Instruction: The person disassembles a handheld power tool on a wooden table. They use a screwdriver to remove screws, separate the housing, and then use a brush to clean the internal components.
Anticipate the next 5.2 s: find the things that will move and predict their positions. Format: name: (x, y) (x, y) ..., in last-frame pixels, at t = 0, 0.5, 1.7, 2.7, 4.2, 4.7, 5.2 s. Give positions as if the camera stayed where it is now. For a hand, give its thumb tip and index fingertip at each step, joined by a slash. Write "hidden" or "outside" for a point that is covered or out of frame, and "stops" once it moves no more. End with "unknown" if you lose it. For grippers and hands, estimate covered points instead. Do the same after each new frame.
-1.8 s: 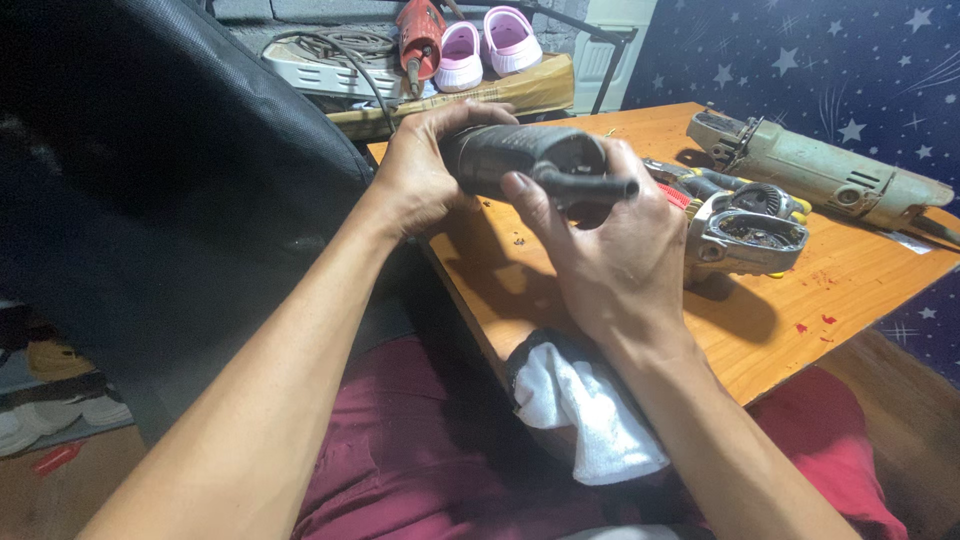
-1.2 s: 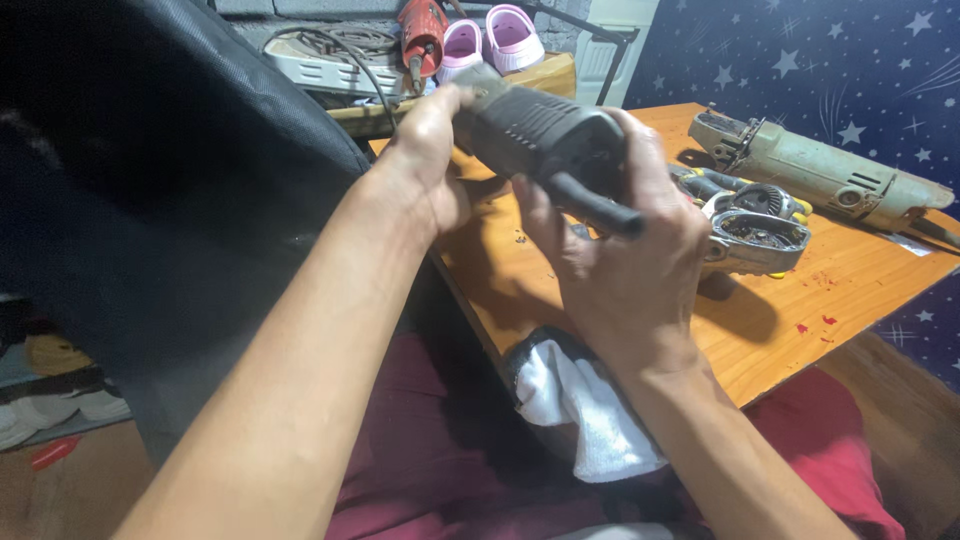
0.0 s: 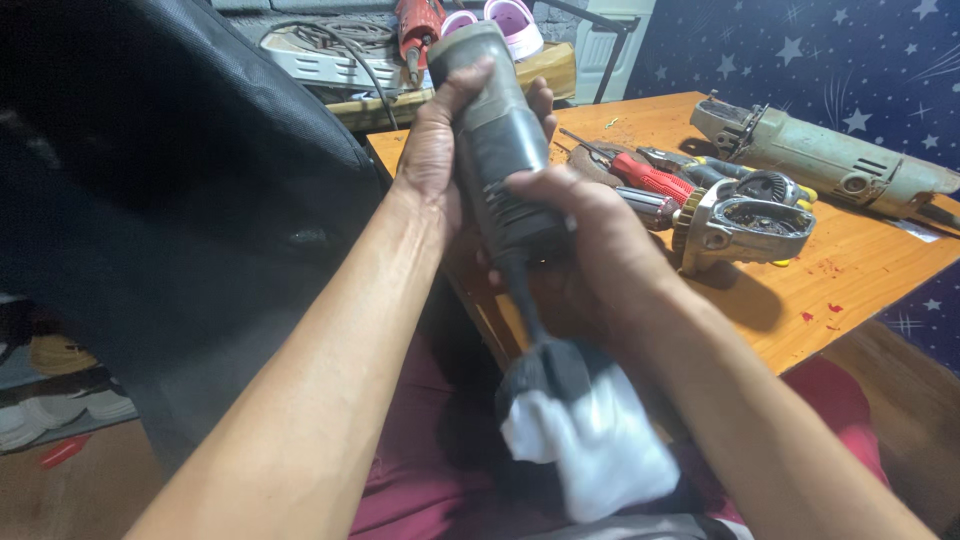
dark gray angle grinder housing: (501, 153) (514, 165) (516, 155) (498, 154) (427, 95) (426, 108) (438, 112)
white sock rag: (588, 441) (486, 423) stops
left hand: (483, 71)/(514, 79) (515, 81)/(543, 86) (521, 76)/(551, 83) (507, 64)/(518, 74) (405, 51)/(413, 32) (442, 112)/(425, 96) (452, 136)/(451, 123)
right hand: (522, 168)/(491, 191) (502, 211)/(495, 214) (488, 244)/(509, 220) (520, 159)/(543, 161) (530, 198)/(525, 172) (524, 213)/(528, 187) (537, 208)/(536, 178)

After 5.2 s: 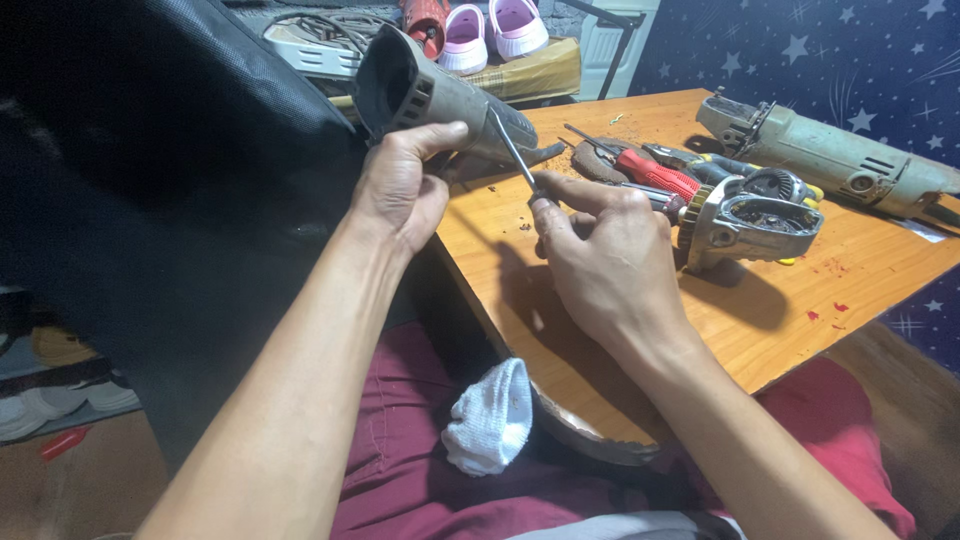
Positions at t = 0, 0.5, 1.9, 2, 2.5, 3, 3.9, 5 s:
dark gray angle grinder housing: (444, 105) (466, 139) (448, 145) (444, 147) (444, 154) (442, 167) (444, 168) (426, 140)
black and yellow flathead screwdriver: (542, 195) (559, 207) (549, 210) (549, 209) (548, 220) (541, 222) (532, 221) (550, 199)
left hand: (458, 130)/(457, 117) (394, 136)/(451, 123) (458, 150)/(450, 151) (461, 155)/(441, 148) (458, 169)/(438, 165) (453, 196)/(413, 171) (440, 215)/(420, 159) (434, 164)/(417, 167)
right hand: (544, 203)/(543, 174) (558, 210)/(563, 184) (549, 227)/(531, 183) (549, 222)/(528, 180) (554, 247)/(534, 201) (542, 234)/(533, 216) (502, 246)/(511, 251) (549, 216)/(543, 192)

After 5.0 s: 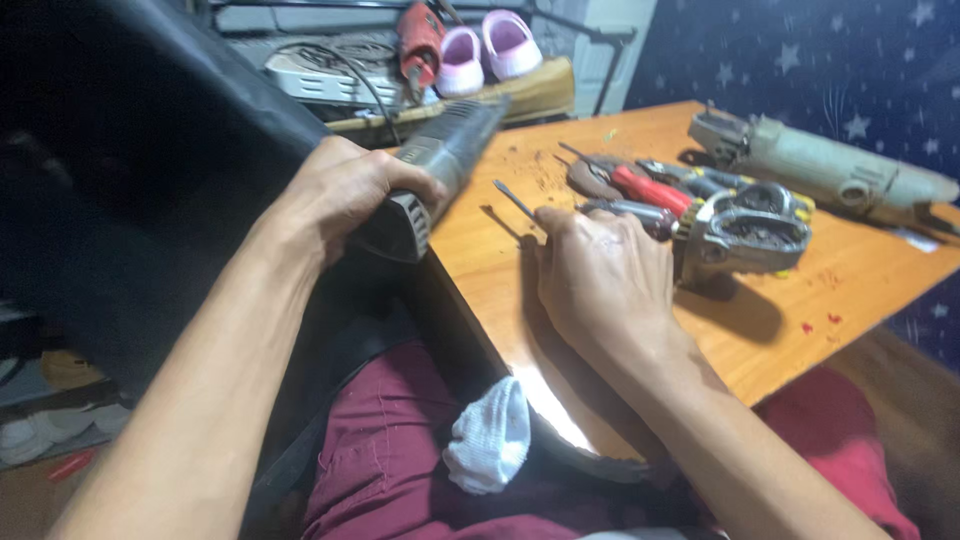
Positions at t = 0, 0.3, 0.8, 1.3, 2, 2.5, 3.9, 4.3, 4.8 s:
dark gray angle grinder housing: (429, 168) (466, 168) (501, 195) (504, 189) (501, 190) (509, 196) (481, 168) (519, 182) (512, 185)
black and yellow flathead screwdriver: (546, 226) (551, 258) stops
left hand: (436, 191)/(421, 193) (467, 214)/(467, 196) (496, 250)/(494, 216) (463, 263)/(451, 207) (477, 273)/(446, 216) (491, 265)/(474, 227) (499, 223)/(470, 216) (551, 224)/(521, 222) (503, 243)/(479, 217)
right hand: (548, 239)/(542, 215) (538, 171)/(558, 172) (563, 85)/(540, 110) (568, 84)/(555, 98) (553, 84)/(541, 97) (551, 94)/(542, 114) (555, 59)/(511, 114) (540, 62)/(536, 69) (552, 76)/(550, 95)

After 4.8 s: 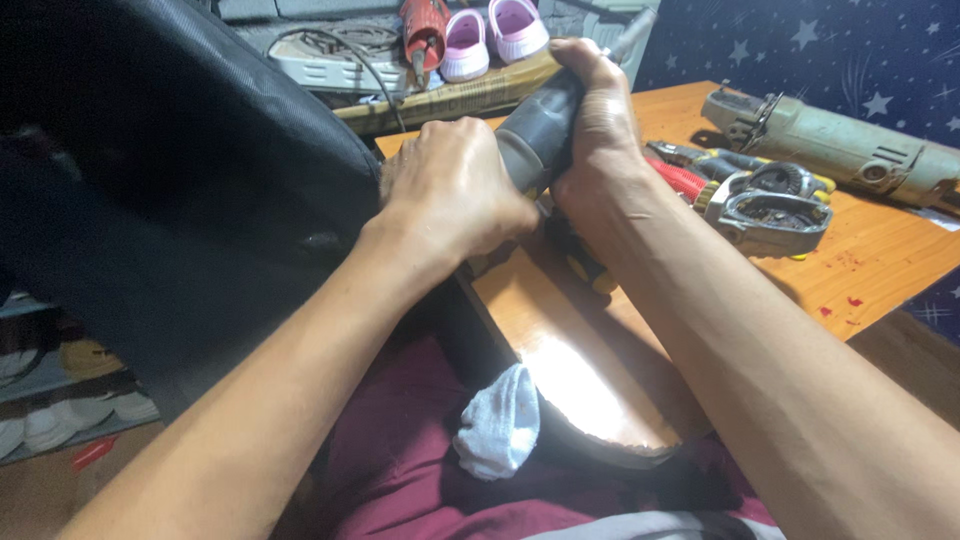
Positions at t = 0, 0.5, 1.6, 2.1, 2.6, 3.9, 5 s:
dark gray angle grinder housing: (516, 159) (481, 117) (506, 156) (507, 159) (513, 147) (513, 147) (506, 156)
left hand: (506, 219)/(482, 193) (436, 162)/(487, 85) (477, 70)/(528, 89) (489, 47)/(513, 58) (526, 45)/(544, 61) (507, 7)/(530, 14) (523, 53)/(541, 62)
right hand: (558, 42)/(556, 64) (776, 48)/(588, 112) (513, 187)/(476, 191) (485, 232)/(491, 240) (492, 245)/(509, 212) (493, 221)/(485, 221) (486, 236)/(475, 241)

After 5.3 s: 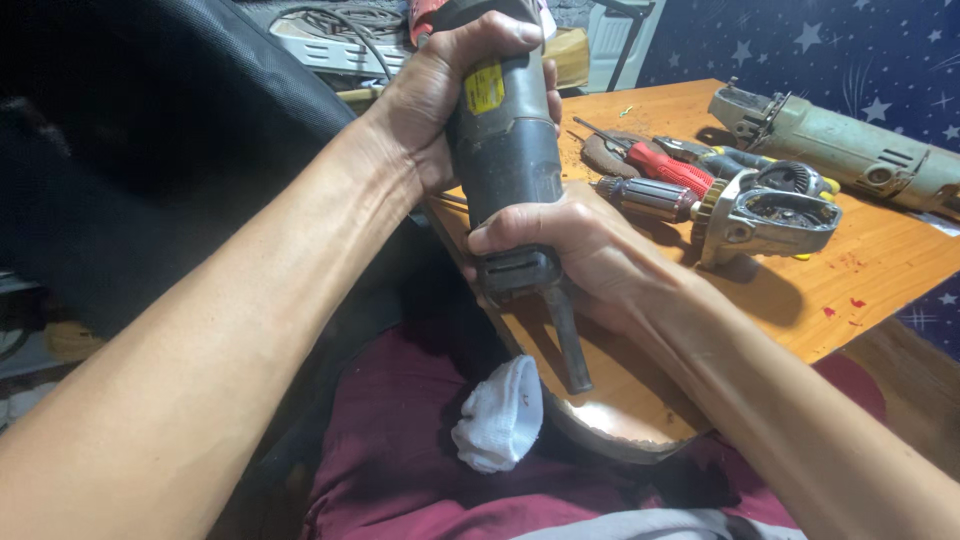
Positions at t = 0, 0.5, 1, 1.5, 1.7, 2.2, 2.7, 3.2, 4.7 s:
dark gray angle grinder housing: (507, 147) (510, 148) (462, 121) (426, 97) (430, 101) (438, 117) (440, 142) (454, 173) (467, 160)
black and yellow flathead screwdriver: hidden hidden (555, 220) (574, 150) (549, 192) (527, 220) (545, 240) (559, 233) (543, 215)
left hand: (530, 39)/(552, 56) (516, 31)/(536, 49) outside/(465, 31) outside/(384, 3) (372, 29)/(373, 22) (411, 68)/(383, 57) (402, 133)/(347, 103) (438, 209)/(404, 198) (449, 219)/(422, 176)
right hand: (483, 230)/(474, 232) (508, 223)/(520, 234) (558, 224)/(580, 212) (596, 149)/(584, 212) (546, 200)/(542, 240) (516, 229)/(527, 197) (540, 253)/(543, 216) (556, 234)/(545, 209) (539, 219)/(544, 218)

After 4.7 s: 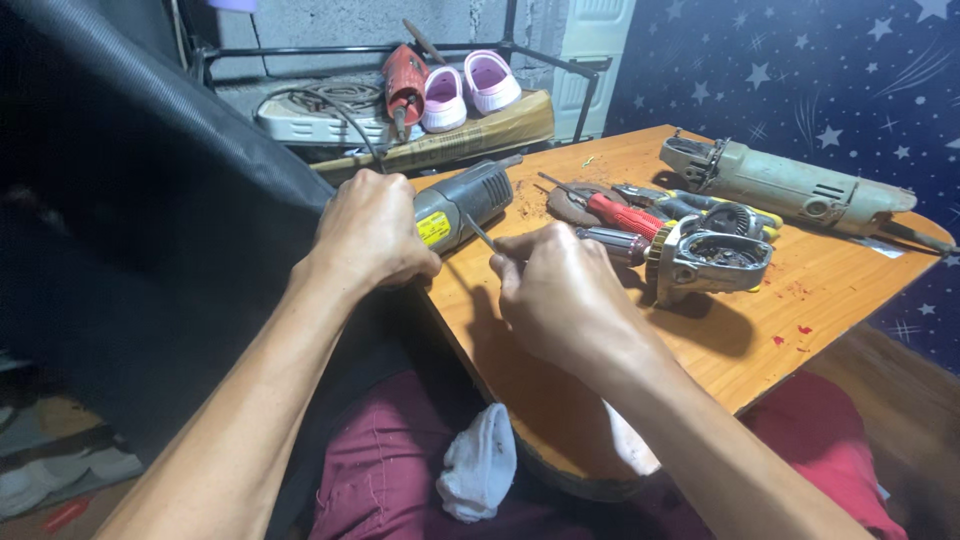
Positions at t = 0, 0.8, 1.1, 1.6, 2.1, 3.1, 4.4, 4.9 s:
black and yellow flathead screwdriver: (510, 261) (512, 256) (501, 261) (524, 255) (509, 262) (513, 254) (500, 259) (513, 232)
left hand: (424, 268)/(397, 230) (420, 265)/(395, 221) (421, 263)/(400, 220) (430, 265)/(399, 219) (422, 259)/(404, 213) (430, 239)/(395, 219) (427, 244)/(394, 210) (436, 245)/(392, 220)
right hand: (505, 265)/(512, 262) (520, 272)/(510, 257) (494, 256)/(495, 257) (504, 252)/(507, 234) (499, 269)/(504, 264) (499, 254)/(500, 238) (490, 253)/(487, 261) (508, 244)/(507, 218)

